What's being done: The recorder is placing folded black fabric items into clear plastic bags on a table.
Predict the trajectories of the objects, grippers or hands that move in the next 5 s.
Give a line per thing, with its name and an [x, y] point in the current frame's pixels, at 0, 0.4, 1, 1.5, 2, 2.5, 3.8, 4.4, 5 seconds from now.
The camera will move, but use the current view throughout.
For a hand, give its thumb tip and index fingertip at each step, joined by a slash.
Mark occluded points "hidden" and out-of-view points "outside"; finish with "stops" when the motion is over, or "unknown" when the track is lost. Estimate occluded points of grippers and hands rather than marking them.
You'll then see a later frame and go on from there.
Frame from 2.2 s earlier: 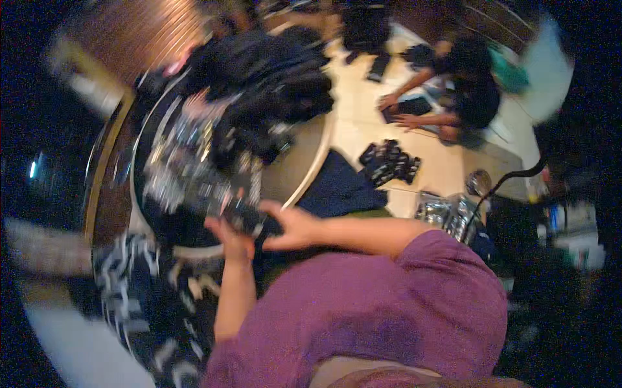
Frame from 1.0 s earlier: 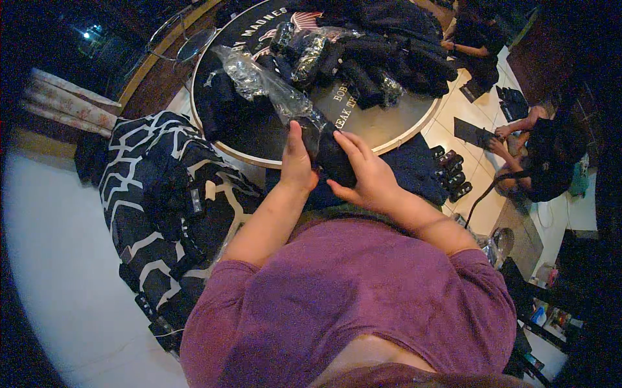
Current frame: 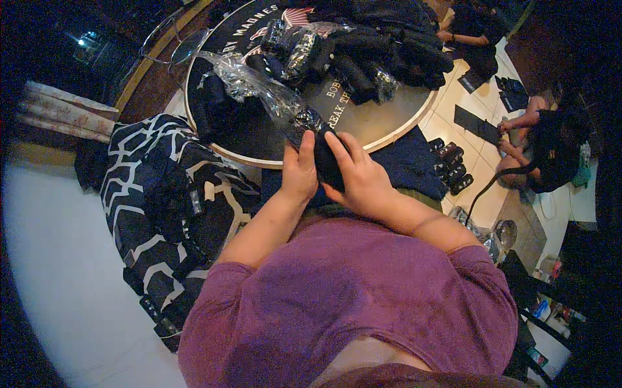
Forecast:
rolled black fabric with white logos: [323, 158] [323, 159] [324, 164] [322, 154] [329, 189] [329, 204] [328, 150] [323, 154] [320, 161]
clear plastic bag: [275, 99] [270, 99] [274, 104] [273, 93] [300, 100] [306, 125] [260, 91] [266, 101] [292, 86]
left hand: [306, 132]/[313, 122] [305, 130]/[323, 125] [303, 134]/[322, 129] [293, 129]/[307, 123] [325, 164]/[327, 147] [321, 178]/[330, 172] [316, 131]/[327, 123] [293, 133]/[323, 122] [278, 130]/[323, 122]
right hand: [329, 186]/[328, 133] [330, 189]/[326, 136] [328, 187]/[326, 137] [322, 182]/[340, 126] [337, 169]/[337, 139] [332, 189]/[329, 171] [324, 178]/[337, 127] [326, 186]/[332, 123] [345, 173]/[325, 142]

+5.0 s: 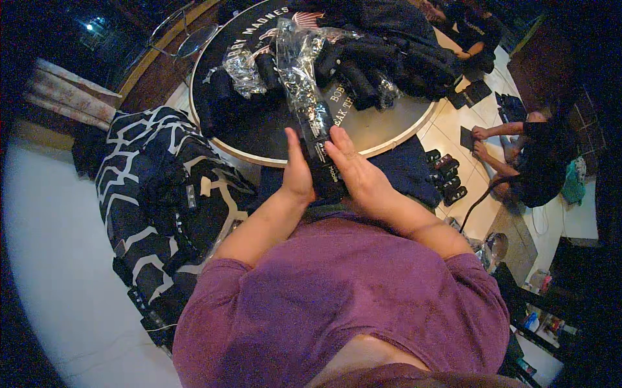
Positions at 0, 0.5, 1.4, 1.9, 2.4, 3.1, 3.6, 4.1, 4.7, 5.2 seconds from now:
clear plastic bag: [301, 85] [300, 80] [292, 84] [297, 90] [298, 94] [298, 92] [297, 93] [289, 102] stops
left hand: [285, 127]/[328, 123] [293, 129]/[331, 129] [287, 126]/[328, 126] [290, 130]/[330, 132] [291, 132]/[330, 133] [292, 133]/[332, 135] [291, 136]/[332, 134] [275, 128]/[322, 121] [303, 132]/[325, 128] [298, 144]/[333, 129]
right hand: [346, 173]/[330, 141] [346, 174]/[331, 145] [348, 172]/[331, 147] [351, 176]/[333, 150] [350, 176]/[334, 151] [349, 176]/[335, 151] [350, 174]/[336, 151] [354, 171]/[336, 155] [351, 170]/[338, 145] [358, 161]/[342, 141]

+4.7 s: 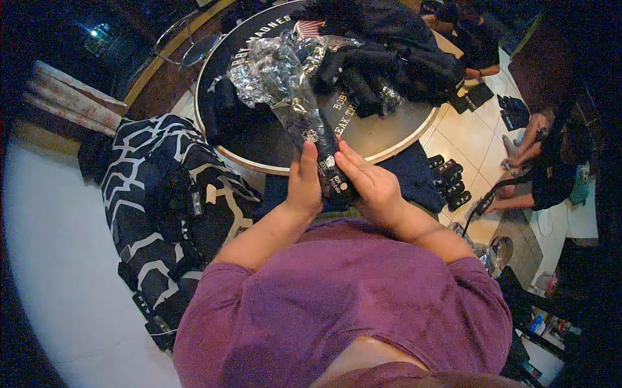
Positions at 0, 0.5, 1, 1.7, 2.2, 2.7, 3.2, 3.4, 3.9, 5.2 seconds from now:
rolled black fabric with white logos: [328, 167] [324, 156] [324, 155] [321, 159] [317, 163] [313, 154] [318, 163] [313, 156] [311, 153] [332, 104]
clear plastic bag: [297, 109] [295, 111] [297, 115] [286, 111] [282, 119] [282, 121] [298, 141] [294, 139] [299, 142] [330, 94]
left hand: [306, 141]/[328, 136] [301, 153]/[335, 137] [295, 151]/[338, 134] [300, 141]/[327, 136] [264, 129]/[304, 112] [257, 145]/[305, 108] [274, 138]/[312, 123] [259, 132]/[305, 114] [253, 129]/[308, 120] [322, 139]/[311, 97]
right hand: [353, 177]/[339, 153] [359, 168]/[343, 149] [358, 172]/[344, 149] [357, 175]/[339, 149] [352, 178]/[330, 153] [361, 171]/[340, 155] [353, 174]/[336, 152] [354, 170]/[333, 146] [358, 170]/[336, 149] [351, 135]/[351, 92]

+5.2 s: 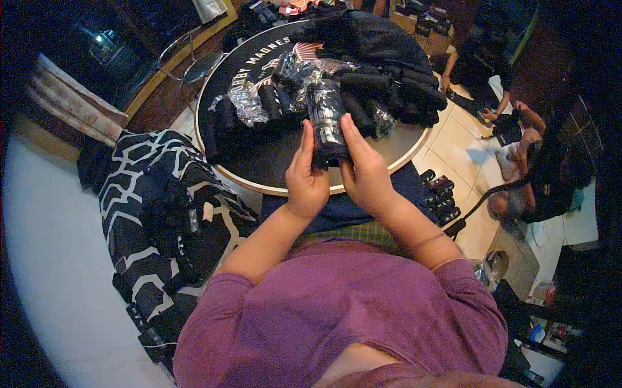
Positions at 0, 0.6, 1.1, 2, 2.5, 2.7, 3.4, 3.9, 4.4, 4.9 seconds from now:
rolled black fabric with white logos: [328, 128] [327, 85] [326, 114] [332, 153] [332, 155] [328, 153] [325, 151] [329, 151] [328, 165] [327, 182]
clear plastic bag: [326, 118] [326, 78] [318, 110] [322, 152] [322, 154] [320, 156] [322, 153] [328, 151] [328, 165] [327, 182]
left hand: [318, 161]/[307, 121] [315, 109]/[310, 97] [329, 137]/[312, 105] [328, 160]/[340, 128] [328, 171]/[331, 128] [328, 176]/[322, 137] [328, 170]/[314, 136] [325, 174]/[318, 134] [326, 186]/[320, 149] [325, 201]/[317, 168]
right hand: [345, 158]/[345, 117] [343, 101]/[340, 83] [352, 120]/[345, 103] [348, 149]/[344, 138] [354, 145]/[348, 143] [360, 139]/[360, 133] [342, 155]/[344, 153] [356, 149]/[360, 148] [342, 166]/[351, 164] [341, 176]/[349, 173]

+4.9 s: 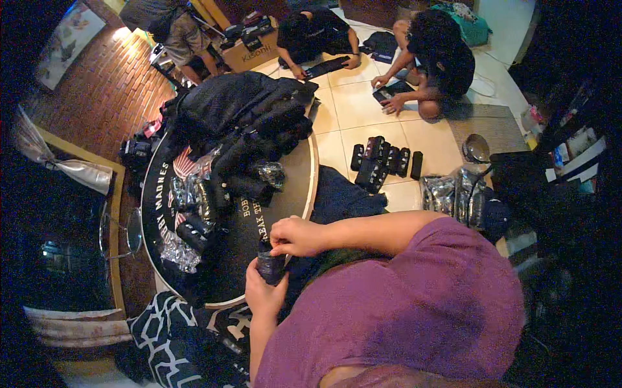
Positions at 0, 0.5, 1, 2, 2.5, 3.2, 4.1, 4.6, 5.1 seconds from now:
rolled black fabric with white logos: [271, 265] [273, 276] [271, 281] [290, 284] [291, 280] [271, 273] [251, 246] [260, 250] [256, 249]
clear plastic bag: [271, 265] [273, 276] [271, 281] [285, 281] [287, 276] [269, 271] [247, 244] [245, 246] [254, 241]
left hand: [285, 275]/[257, 261] [294, 284]/[273, 265] [293, 286]/[272, 267] [279, 276]/[276, 269] [282, 273]/[282, 268] [293, 282]/[256, 258] [285, 262]/[223, 232] [273, 247]/[248, 228] [273, 253]/[253, 228]
right hand: [274, 254]/[278, 245] [287, 285]/[267, 268] [286, 290]/[278, 282] [281, 270]/[278, 266] [279, 267]/[277, 263] [266, 261]/[258, 259] [219, 238]/[217, 234] [243, 239]/[229, 223] [260, 251]/[261, 246]

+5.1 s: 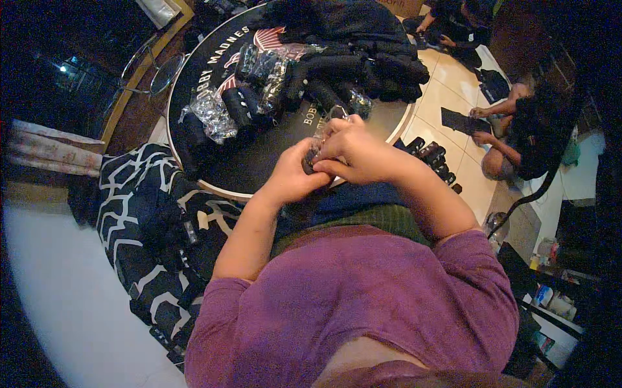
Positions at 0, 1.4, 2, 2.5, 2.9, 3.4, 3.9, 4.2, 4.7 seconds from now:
rolled black fabric with white logos: [315, 163] [259, 134] [262, 135] [262, 139] [292, 166] [304, 211] [312, 201] [309, 205] [286, 169]
clear plastic bag: [319, 153] [273, 134] [275, 136] [275, 140] [303, 154] [301, 208] [312, 198] [309, 202] [287, 164]
left hand: [325, 177]/[322, 141] [213, 139]/[244, 115] [218, 134]/[241, 116] [214, 139]/[236, 121] [258, 186]/[272, 160] [328, 226]/[318, 178] [325, 218]/[295, 180] [317, 213]/[299, 180] [275, 157]/[267, 151]
right hand: [323, 168]/[325, 163] [353, 122]/[340, 132] [353, 123]/[342, 132] [352, 122]/[343, 128] [349, 103]/[343, 109] [304, 215]/[300, 206] [307, 184]/[308, 187] [307, 189]/[308, 197] [292, 186]/[292, 152]

